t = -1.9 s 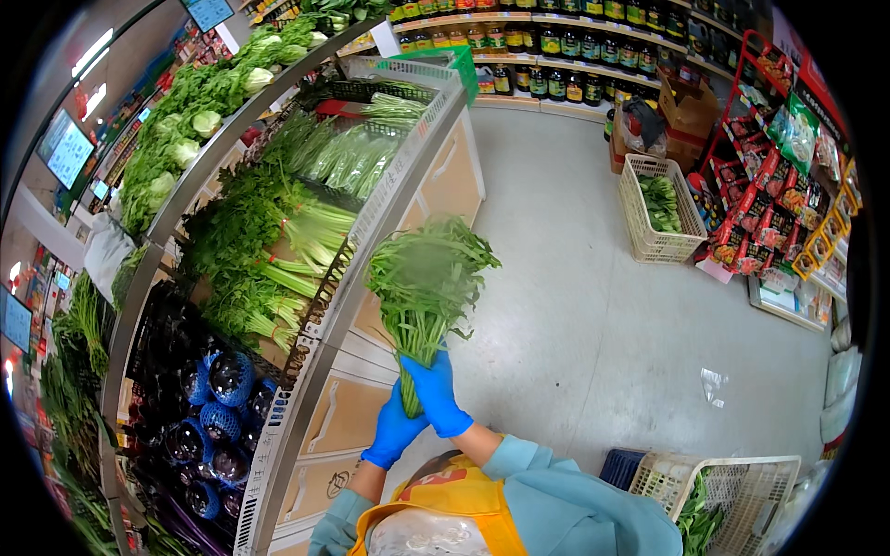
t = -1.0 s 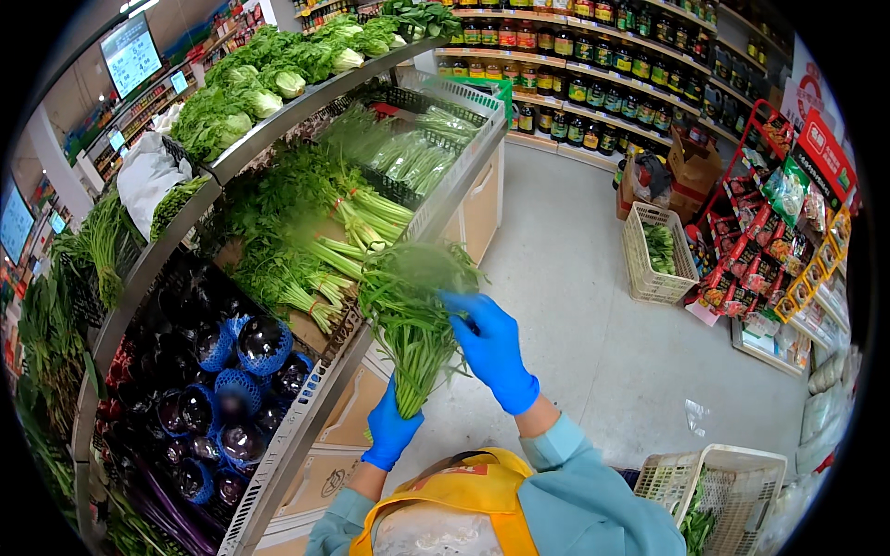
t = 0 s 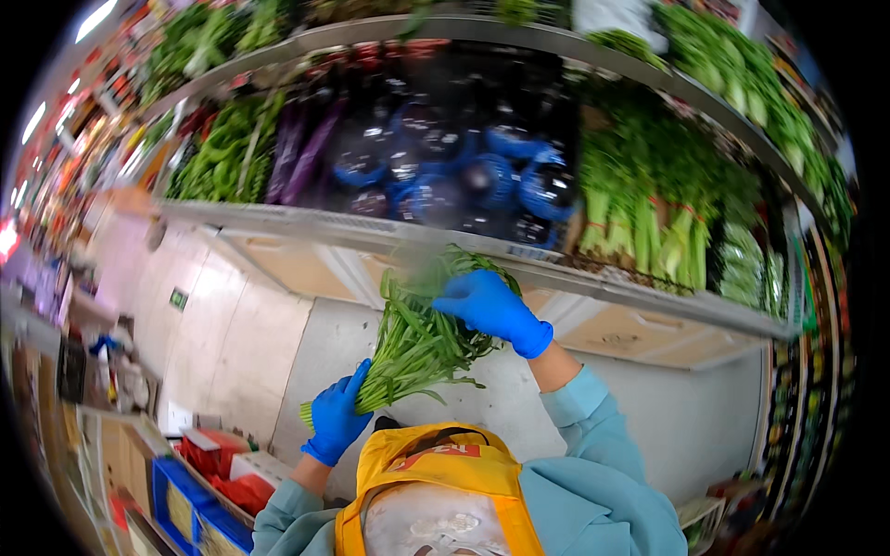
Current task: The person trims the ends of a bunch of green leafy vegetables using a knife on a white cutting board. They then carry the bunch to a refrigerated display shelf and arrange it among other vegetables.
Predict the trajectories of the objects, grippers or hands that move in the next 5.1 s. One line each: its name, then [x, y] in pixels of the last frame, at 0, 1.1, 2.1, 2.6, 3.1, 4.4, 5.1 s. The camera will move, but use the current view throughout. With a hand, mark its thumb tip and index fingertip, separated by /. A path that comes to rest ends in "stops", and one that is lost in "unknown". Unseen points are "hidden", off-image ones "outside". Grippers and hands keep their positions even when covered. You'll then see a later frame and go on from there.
bunch of green leafy vegetables with red band: [417, 341] [141, 290] [127, 239] [124, 214] [141, 197] [172, 332] [288, 443]
left hand: [367, 403]/[367, 365] [146, 337]/[133, 316] [119, 264]/[115, 254] [122, 225]/[125, 225] [129, 227]/[138, 219] [168, 314]/[182, 313] [255, 400]/[269, 415]
right hand: [437, 306]/[451, 306] [130, 269]/[135, 271] [130, 201]/[130, 203] [149, 186]/[151, 189] [131, 218]/[140, 213] [160, 336]/[170, 338] [252, 429]/[271, 420]

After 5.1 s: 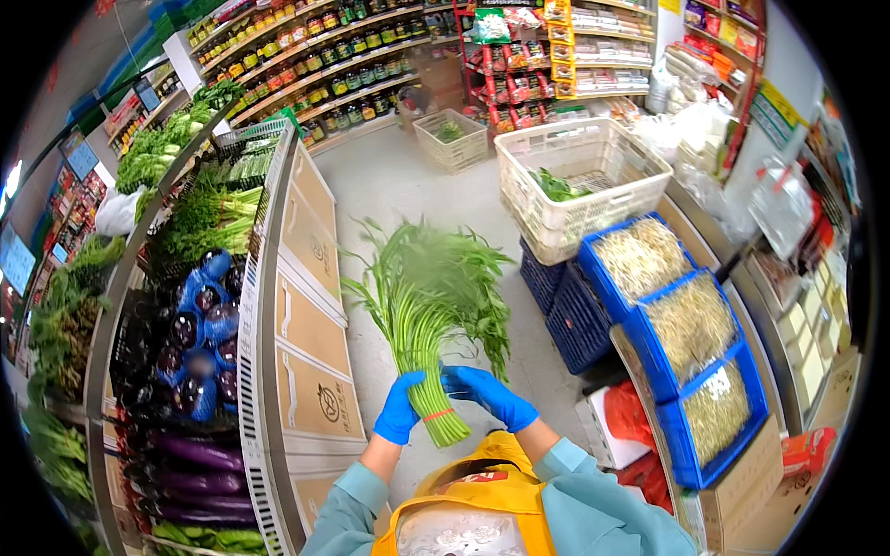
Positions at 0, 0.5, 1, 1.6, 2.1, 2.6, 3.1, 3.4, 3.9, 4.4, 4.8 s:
bunch of green leafy vegetables with red band: [424, 313] [365, 224] [337, 185] [312, 176] [303, 181] [284, 188] [286, 187] [290, 184] [289, 199] [302, 187] [296, 188]
left hand: [418, 376]/[432, 365] [363, 263]/[380, 261] [347, 221]/[339, 217] [328, 183]/[333, 188] [322, 187]/[307, 194] [305, 172]/[300, 176] [293, 189]/[292, 194] [281, 184]/[286, 189] [294, 216]/[296, 221] [315, 205]/[293, 216] [327, 215]/[301, 218]
right hand: [459, 369]/[443, 369] [362, 238]/[359, 237] [337, 202]/[339, 202] [332, 180]/[324, 194] [317, 189]/[311, 191] [317, 208]/[307, 200] [321, 188]/[308, 184] [319, 208]/[310, 206] [314, 201]/[307, 204] [323, 192]/[314, 203] [312, 200]/[301, 203]

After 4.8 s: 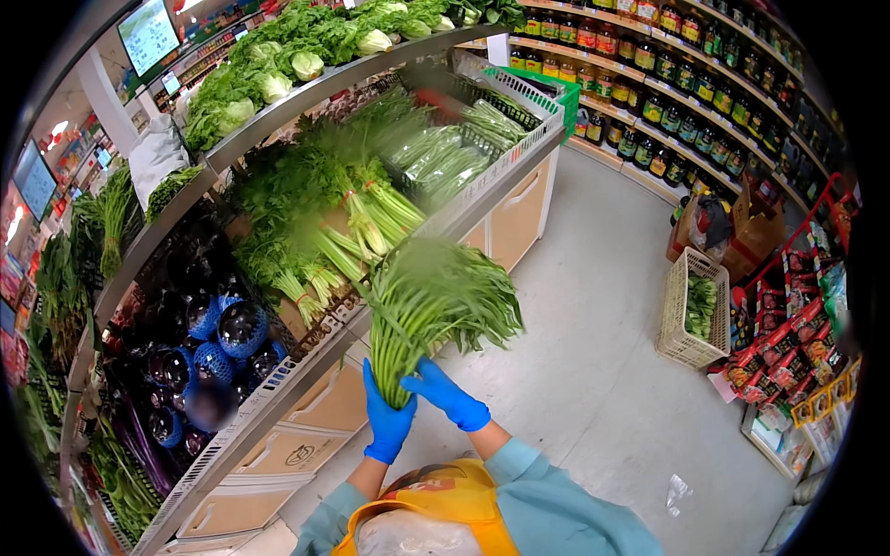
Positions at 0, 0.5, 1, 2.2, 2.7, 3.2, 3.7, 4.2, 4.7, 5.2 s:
bunch of green leafy vegetables with red band: [421, 309] [373, 331] [353, 352] [321, 363] [336, 355] [324, 361] [329, 354] [346, 350] [338, 367] [339, 363]
left hand: [412, 402]/[381, 369] [356, 401]/[358, 383] [328, 429]/[347, 408] [299, 452]/[282, 414] [325, 412]/[277, 367] [328, 391]/[323, 374] [291, 349]/[300, 336] [353, 448]/[339, 417] [350, 462]/[343, 420] [360, 464]/[349, 421]
right hand: [403, 381]/[400, 349] [400, 404]/[390, 390] [378, 389]/[358, 394] [339, 372]/[330, 362] [349, 385]/[344, 369] [351, 394]/[343, 378] [344, 385]/[346, 364] [346, 380]/[346, 360] [372, 377]/[357, 370] [354, 396]/[348, 378]

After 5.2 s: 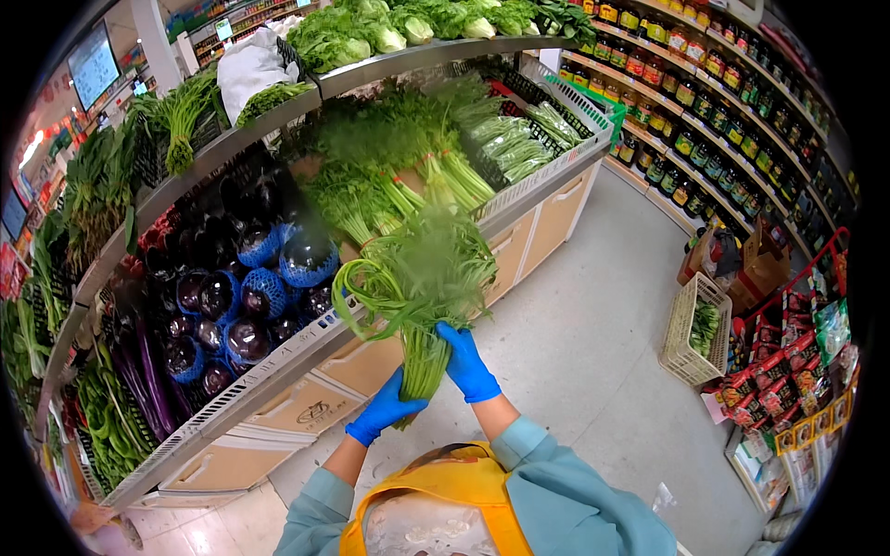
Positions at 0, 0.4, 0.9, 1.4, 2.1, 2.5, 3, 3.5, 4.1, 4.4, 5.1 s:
bunch of green leafy vegetables with red band: [424, 299] [427, 288] [430, 285] [450, 283] [347, 422] [265, 536] [183, 554] outside [105, 530] [100, 526] [69, 466]
left hand: [428, 405]/[416, 363] [430, 388]/[405, 349] [441, 376]/[405, 334] [453, 374]/[428, 330] [376, 472]/[340, 445] outside/[263, 552] outside outside [116, 543]/[114, 542] [107, 536]/[108, 536] [74, 482]/[78, 476]
right hand: [438, 331]/[429, 316] [435, 316]/[432, 300] [424, 332]/[429, 309] [452, 328]/[452, 308] [313, 413]/[319, 393] [239, 529]/[237, 512] [159, 546]/[162, 544] outside unknown

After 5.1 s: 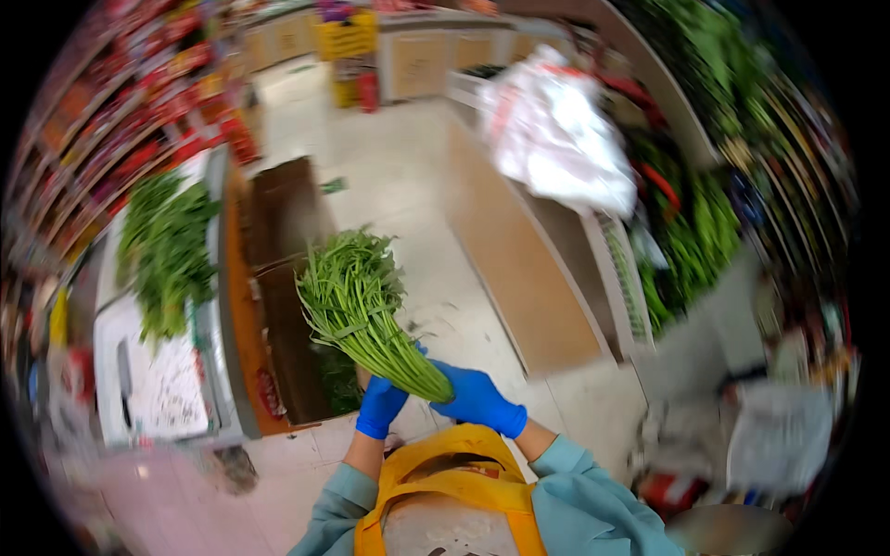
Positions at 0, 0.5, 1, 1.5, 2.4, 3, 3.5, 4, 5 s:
bunch of green leafy vegetables with red band: [364, 313] [545, 400] [678, 483] [733, 369] [773, 300] [763, 268] [775, 247] [782, 239] [783, 243]
left hand: [382, 369]/[398, 342] [527, 448]/[551, 431] [627, 492]/[641, 480] [714, 411]/[712, 395] [769, 314]/[767, 304] [767, 289]/[765, 288] [778, 263]/[776, 261] [785, 249]/[779, 238] [778, 245]/[778, 248]
right hand: [433, 402]/[427, 358] [530, 497]/[597, 470] [652, 507]/[665, 494] [718, 413]/[725, 399] [765, 323]/[766, 320] [764, 292]/[762, 291] [777, 266]/[774, 262] [781, 257]/[775, 253] [780, 256]/[780, 254]

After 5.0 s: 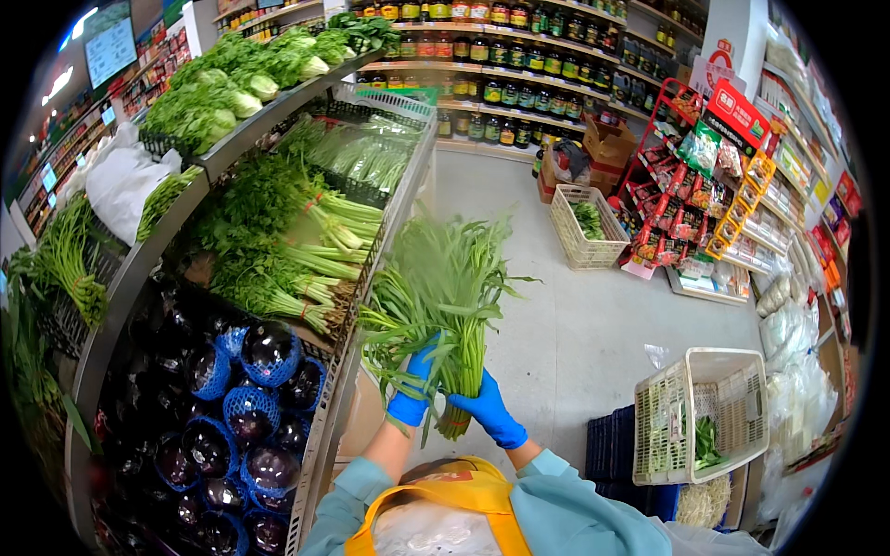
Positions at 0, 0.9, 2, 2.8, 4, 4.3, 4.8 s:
bunch of green leafy vegetables with red band: [448, 309] [357, 325] [279, 339] [361, 320] [405, 331] [408, 319] [380, 334]
left hand: [435, 342]/[445, 335] [337, 352]/[358, 340] [290, 389]/[295, 369] [394, 352]/[393, 340] [424, 398]/[402, 377] [424, 391]/[392, 368] [356, 376]/[376, 363]
right hand: [450, 398]/[457, 361] [434, 390]/[420, 378] [304, 347]/[294, 333] [408, 381]/[405, 349] [427, 367]/[421, 357] [411, 370]/[403, 354] [414, 409]/[396, 412]

